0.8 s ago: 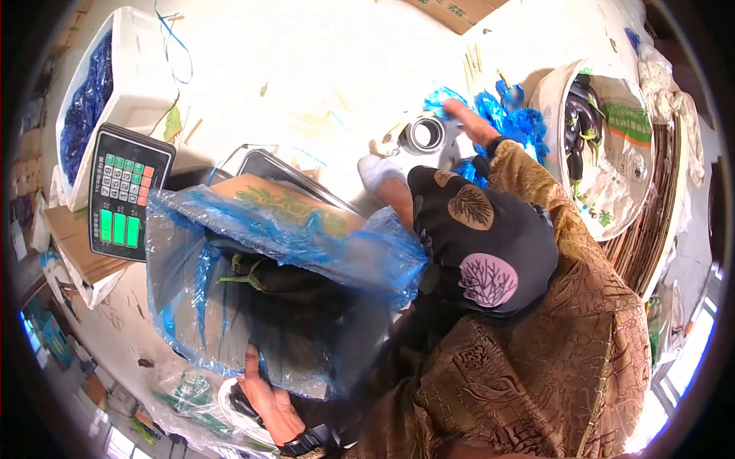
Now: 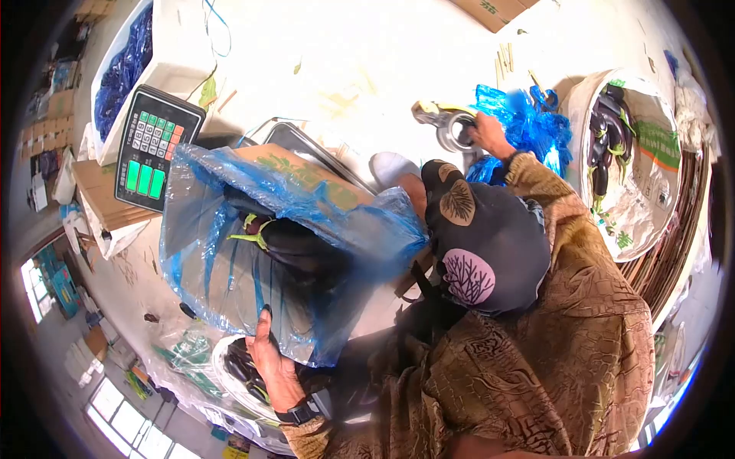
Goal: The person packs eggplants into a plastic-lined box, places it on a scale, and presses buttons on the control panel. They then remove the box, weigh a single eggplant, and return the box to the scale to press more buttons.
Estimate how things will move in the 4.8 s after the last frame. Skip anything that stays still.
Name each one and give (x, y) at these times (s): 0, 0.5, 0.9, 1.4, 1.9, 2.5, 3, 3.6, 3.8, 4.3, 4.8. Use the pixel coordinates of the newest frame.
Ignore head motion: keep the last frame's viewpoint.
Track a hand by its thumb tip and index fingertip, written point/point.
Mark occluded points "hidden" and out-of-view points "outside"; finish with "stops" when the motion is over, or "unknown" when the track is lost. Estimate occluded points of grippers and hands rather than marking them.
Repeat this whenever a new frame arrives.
cardboard box lined with blue plastic, holding eggplants: (287, 247) (273, 254) (266, 272) (266, 272) (266, 272) (264, 268) (244, 279) (244, 287) stops
packing tape dispenser: (452, 127) (474, 124) hidden hidden hidden hidden hidden hidden hidden hidden hidden
left hand: (264, 313)/(257, 304) (265, 322)/(255, 304) (248, 409)/(236, 398) (343, 363)/(335, 360) (214, 454)/(185, 424) (259, 312)/(254, 291) (234, 310)/(234, 291) (231, 314)/(233, 295) (236, 312)/(238, 294) (238, 314)/(241, 297) (238, 318)/(240, 301)
right hand: (470, 128)/(475, 122) (488, 134)/(498, 130) (430, 96)/(414, 58) (304, 446)/(284, 417) (208, 439)/(177, 384) (214, 224)/(229, 147) (177, 210)/(131, 176) (173, 214)/(138, 190) (177, 215)/(147, 184) (156, 218)/(126, 181) (150, 199)/(140, 166)

